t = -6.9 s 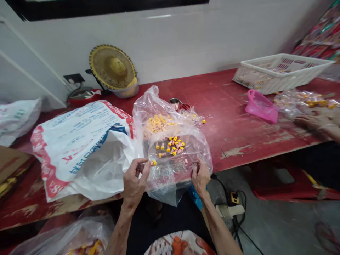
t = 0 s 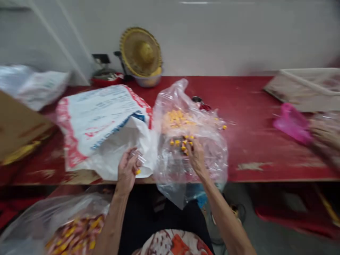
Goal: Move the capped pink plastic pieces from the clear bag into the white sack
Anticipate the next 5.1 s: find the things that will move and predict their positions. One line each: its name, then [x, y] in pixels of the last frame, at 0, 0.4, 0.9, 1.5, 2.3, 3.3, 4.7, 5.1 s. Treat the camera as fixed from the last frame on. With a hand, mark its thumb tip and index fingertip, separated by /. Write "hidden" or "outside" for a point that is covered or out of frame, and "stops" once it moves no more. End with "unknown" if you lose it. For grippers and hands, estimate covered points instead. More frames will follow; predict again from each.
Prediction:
pink plastic piece with yellow end: [137, 170] [160, 174] [162, 171] [169, 177] [166, 175] hidden hidden hidden
left hand: [139, 154]/[136, 149] [164, 155]/[160, 155] [166, 156]/[161, 156] [176, 161]/[174, 161] [173, 160]/[170, 159] [179, 161]/[176, 161] [180, 174]/[183, 178] [178, 173]/[183, 173]
right hand: [188, 142]/[185, 142] [184, 143]/[183, 144] [184, 146]/[181, 146] [184, 149]/[183, 146] [186, 160]/[183, 159] [217, 168]/[215, 159] [209, 166]/[206, 163] [199, 155]/[195, 152]

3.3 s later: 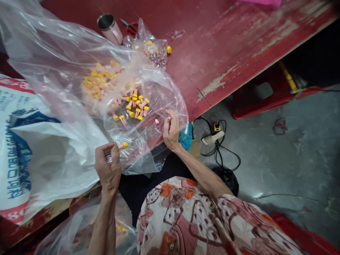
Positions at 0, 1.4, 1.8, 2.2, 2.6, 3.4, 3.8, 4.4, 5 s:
pink plastic piece with yellow end: hidden hidden hidden hidden [135, 135] [132, 141] [127, 143] [120, 136] [132, 139]
left hand: [117, 145]/[117, 145] [132, 154]/[138, 155] [129, 154]/[135, 150] [127, 155]/[133, 150] [117, 148]/[122, 138] [121, 149]/[122, 142] [126, 145]/[126, 142] [120, 138]/[118, 137] [133, 139]/[133, 138]
right hand: [168, 120]/[164, 110] [159, 124]/[156, 121] [139, 120]/[137, 118] [126, 113]/[128, 113] [136, 134]/[135, 133] [132, 142]/[129, 142] [137, 137]/[132, 134] [174, 105]/[172, 102] [175, 105]/[172, 103]

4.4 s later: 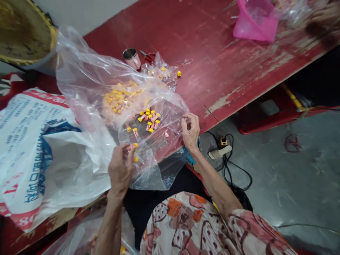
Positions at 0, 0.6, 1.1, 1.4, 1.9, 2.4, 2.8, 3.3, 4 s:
large clear plastic bag of pink and yellow pieces: [130, 110] [130, 110] [130, 110] [130, 110] [130, 110] [130, 110] [130, 110] [130, 110] [125, 95]
pink plastic piece with yellow end: [134, 159] [135, 160] [135, 161] [128, 173] [114, 195] [97, 222] hidden hidden hidden
pink plastic piece with yellow end: [133, 146] [142, 150] [136, 153] [127, 165] [109, 188] [88, 216] hidden hidden hidden
pink plastic piece with yellow end: hidden hidden hidden [150, 132] [141, 151] [138, 160] [136, 159] [167, 117] [144, 128]
left hand: [134, 148]/[131, 147] [144, 149]/[143, 148] [127, 150]/[128, 152] [145, 151]/[147, 149] [138, 155]/[137, 151] [98, 206]/[93, 203] [93, 250]/[85, 246] [145, 151]/[133, 140] [133, 119]/[133, 111]
right hand: [183, 119]/[182, 117] [185, 120]/[182, 118] [147, 123]/[146, 123] [145, 126]/[148, 128] [139, 153]/[149, 149] [134, 158]/[145, 154] [131, 158]/[142, 156] [168, 113]/[173, 116] [145, 124]/[150, 128]

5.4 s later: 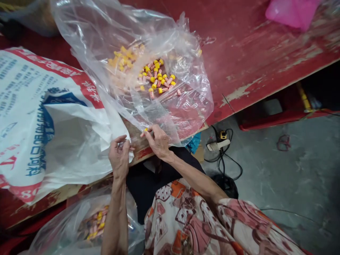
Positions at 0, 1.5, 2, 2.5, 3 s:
pink plastic piece with yellow end: hidden hidden hidden [146, 102] [140, 134]
left hand: [129, 140]/[125, 138] [146, 138]/[142, 136] [141, 135]/[140, 135] [140, 138]/[139, 137] [138, 141]/[134, 135]
right hand: [144, 129]/[146, 134] [162, 108]/[154, 101] [150, 90]/[151, 81] [146, 100]/[150, 106] [142, 131]/[147, 135]

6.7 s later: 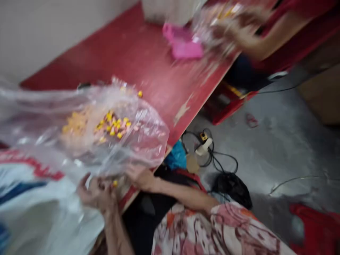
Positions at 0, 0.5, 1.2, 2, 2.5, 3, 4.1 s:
left hand: [113, 165]/[107, 158] [102, 178]/[95, 175] [105, 184]/[106, 180] [74, 225]/[75, 220] unknown
right hand: [125, 177]/[123, 176] [128, 176]/[123, 176] [127, 178]/[125, 178] [121, 138]/[121, 136] [117, 139]/[114, 136] [121, 131]/[119, 131] [108, 180]/[113, 184]

